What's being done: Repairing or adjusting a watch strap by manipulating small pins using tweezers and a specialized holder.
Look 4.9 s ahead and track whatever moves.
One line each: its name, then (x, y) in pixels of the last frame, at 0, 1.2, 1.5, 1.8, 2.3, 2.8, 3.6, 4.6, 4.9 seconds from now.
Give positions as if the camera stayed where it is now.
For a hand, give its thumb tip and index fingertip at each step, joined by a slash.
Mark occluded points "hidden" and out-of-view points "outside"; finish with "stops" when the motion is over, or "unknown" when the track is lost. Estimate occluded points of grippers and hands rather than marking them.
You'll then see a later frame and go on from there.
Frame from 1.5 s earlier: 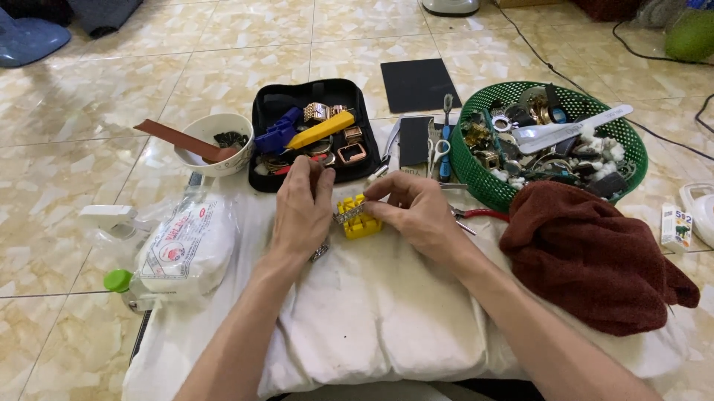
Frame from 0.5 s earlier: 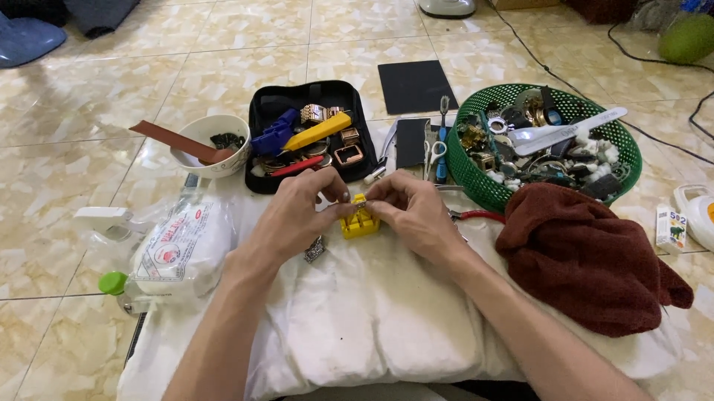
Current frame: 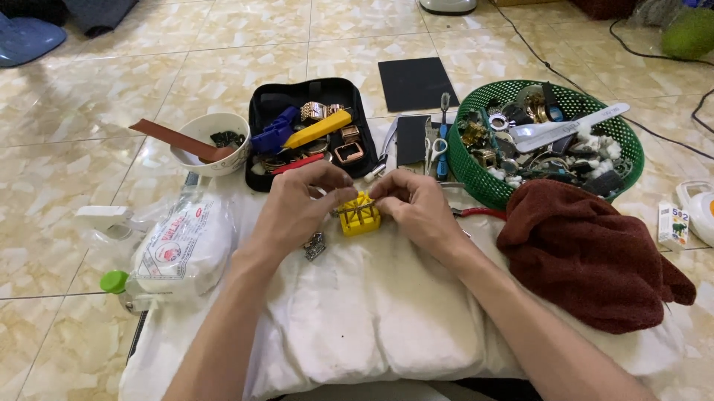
thin metal pin punch: (344, 185) (362, 183) (362, 184) (364, 183) (365, 185) stops
left hand: (355, 197)/(348, 189) (366, 185)/(362, 180) (366, 187)/(361, 180) (366, 188)/(365, 180) (365, 189)/(363, 181) (360, 190)/(363, 180) (362, 192)/(366, 184) (362, 193)/(368, 187) (364, 194)/(369, 190)

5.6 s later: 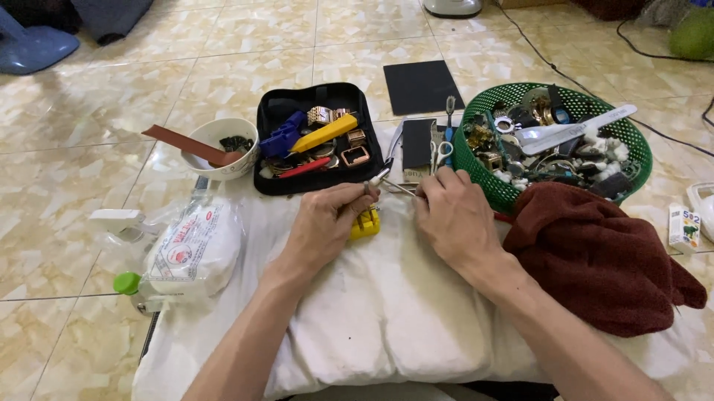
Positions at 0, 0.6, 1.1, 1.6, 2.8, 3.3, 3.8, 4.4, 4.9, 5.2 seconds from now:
silver link strap piece: hidden hidden hidden hidden (362, 201) hidden hidden (351, 190) (361, 191) (360, 190)
small watchmaker's hammer: (402, 188) (408, 158) (407, 172) (381, 186) (433, 207) stops
thin metal pin punch: (370, 190) (369, 190) (366, 189) (366, 185) (345, 171) (336, 166) (316, 159) (334, 169) (343, 175) (341, 174)
left hand: (368, 197)/(379, 195) (369, 199)/(379, 201) (368, 197)/(379, 193) (369, 193)/(375, 193) (364, 187)/(366, 179) (354, 177)/(356, 170) (333, 167)/(336, 163) (352, 180)/(352, 172) (362, 192)/(361, 183) (360, 190)/(359, 183)
right hand: (416, 195)/(422, 197) (437, 167)/(427, 162) (431, 182)/(426, 178) (383, 213)/(379, 202) (372, 203)/(371, 197) (374, 206)/(376, 206) (324, 240)/(336, 236) (357, 196)/(361, 186) (363, 197)/(359, 184) (363, 194)/(359, 185)

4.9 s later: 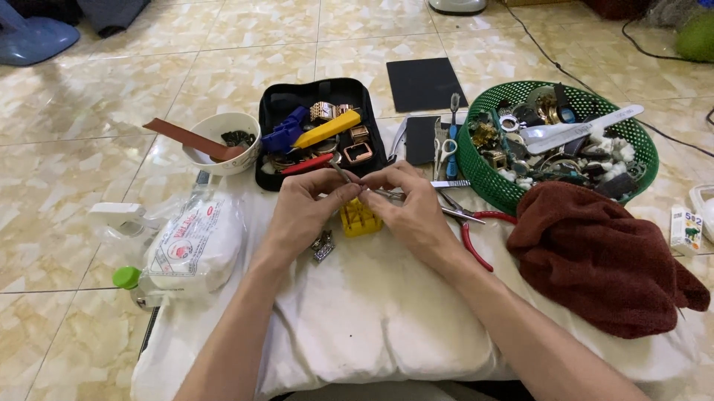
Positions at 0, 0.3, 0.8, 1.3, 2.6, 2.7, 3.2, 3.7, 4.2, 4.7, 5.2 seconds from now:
yellow watch strap holder block: (359, 218) (359, 218) (359, 218) (359, 218) (360, 193) (361, 193) (378, 200) (367, 212) (359, 216) stops
silver link strap piece: hidden hidden hidden hidden (329, 226) (329, 228) (344, 204) (368, 203) (362, 200) (358, 201) (358, 208)
thin metal pin punch: (343, 174) (340, 173) (332, 163) (324, 161) (309, 156) (306, 156) (306, 158) (312, 156) (315, 157) (313, 170) (319, 177)
left hand: (362, 190)/(360, 181) (360, 189)/(358, 182) (348, 169)/(346, 176) (341, 166)/(341, 174) (324, 159)/(329, 172) (323, 158)/(328, 171) (318, 163)/(323, 178) (320, 165)/(333, 178) (319, 160)/(336, 180) (332, 207)/(315, 196) (331, 210)/(323, 204)
right hand: (363, 196)/(359, 183) (363, 193)/(359, 184) (360, 197)/(357, 195) (335, 247)/(331, 238) (345, 232)/(345, 223) (344, 230)/(341, 223) (355, 201)/(357, 200) (382, 200)/(384, 196) (382, 197)/(381, 194) (380, 205)/(376, 197) (381, 211)/(376, 206)

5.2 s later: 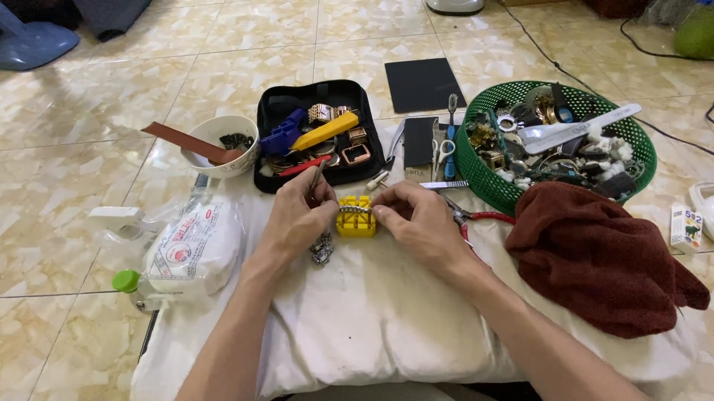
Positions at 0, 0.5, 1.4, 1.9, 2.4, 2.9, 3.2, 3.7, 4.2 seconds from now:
silver link strap piece: (355, 209) (356, 209) (354, 211) (354, 211) (351, 213) (345, 214) stops
thin metal pin punch: (316, 178) (315, 178) (314, 179) (320, 184) (318, 186) (318, 190) (319, 164) (333, 162) (322, 168)
left hand: (328, 211)/(320, 206) (326, 213)/(319, 204) (325, 215)/(317, 206) (327, 219)/(320, 213) (327, 223)/(313, 217) (327, 214)/(315, 220) (323, 178)/(340, 184) (325, 165)/(335, 165) (345, 178)/(345, 176)
right hand: (378, 212)/(373, 207) (381, 216)/(377, 202) (381, 213)/(379, 205) (380, 213)/(376, 206) (364, 234)/(365, 191) stops

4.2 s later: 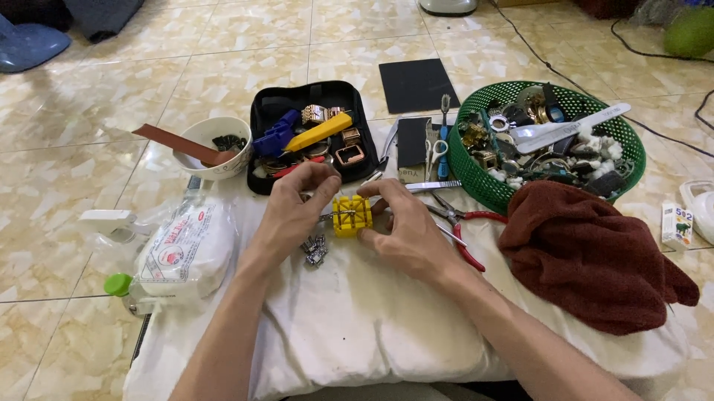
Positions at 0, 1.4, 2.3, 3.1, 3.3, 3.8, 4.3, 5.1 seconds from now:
silver link strap piece: (337, 215) (348, 216) stops
small watchmaker's hammer: (443, 229) (443, 229) (443, 229) (443, 229) (443, 229) (392, 199) (391, 167) (385, 165)
thin metal pin punch: (316, 169) (349, 188) (349, 193) (353, 188) (350, 187) stops
left hand: (338, 179)/(338, 177) (351, 197)/(353, 194) (349, 198)/(349, 193) (356, 199)/(357, 192) (352, 199)/(356, 196) stops
right hand: (359, 235)/(361, 194) (359, 236)/(361, 192) (359, 235)/(361, 192) (358, 230)/(363, 187) (415, 202)/(420, 190) (407, 199)/(414, 197) (421, 174)/(414, 175) (418, 167)/(409, 168)

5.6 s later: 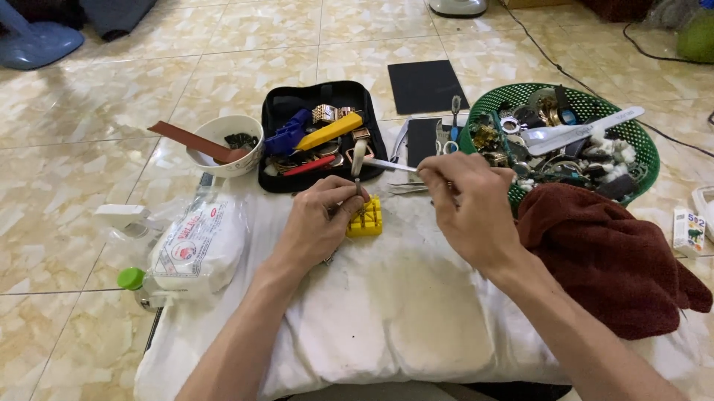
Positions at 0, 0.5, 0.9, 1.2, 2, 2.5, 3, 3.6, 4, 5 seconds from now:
yellow watch strap holder block: (366, 218) (366, 220) (367, 220) (367, 221) (367, 221) (368, 222) (368, 218) (365, 214) (364, 217) (409, 188)
silver link strap piece: (363, 214) (363, 215) (363, 215) (364, 217) (364, 217) (365, 217) (365, 214) (353, 195) (345, 194) (326, 183)
small watchmaker's hammer: (393, 165) (394, 164) (389, 174) (394, 167) (400, 159) (388, 182) (400, 173) (402, 193) (449, 210) (449, 210)
thin metal pin punch: (358, 188) (358, 189) (358, 192) (359, 192) (359, 192) (361, 196) (360, 195) (343, 176) (334, 174) (313, 164)
left hand: (361, 199)/(368, 196) (360, 201)/(366, 197) (361, 202)/(368, 196) (360, 203)/(369, 197) (361, 204)/(370, 199) (365, 206)/(367, 200) (362, 207)/(367, 200) (350, 187)/(356, 181) (340, 183)/(348, 178) (317, 174)/(325, 170)
right hand: (424, 170)/(416, 171) (426, 167)/(418, 170) (422, 171)/(414, 172) (426, 170)/(417, 172) (432, 164)/(421, 165) (416, 176)/(411, 179) (429, 175)/(421, 181) (406, 201)/(405, 186) (366, 237)/(360, 179) (357, 217)/(364, 218)

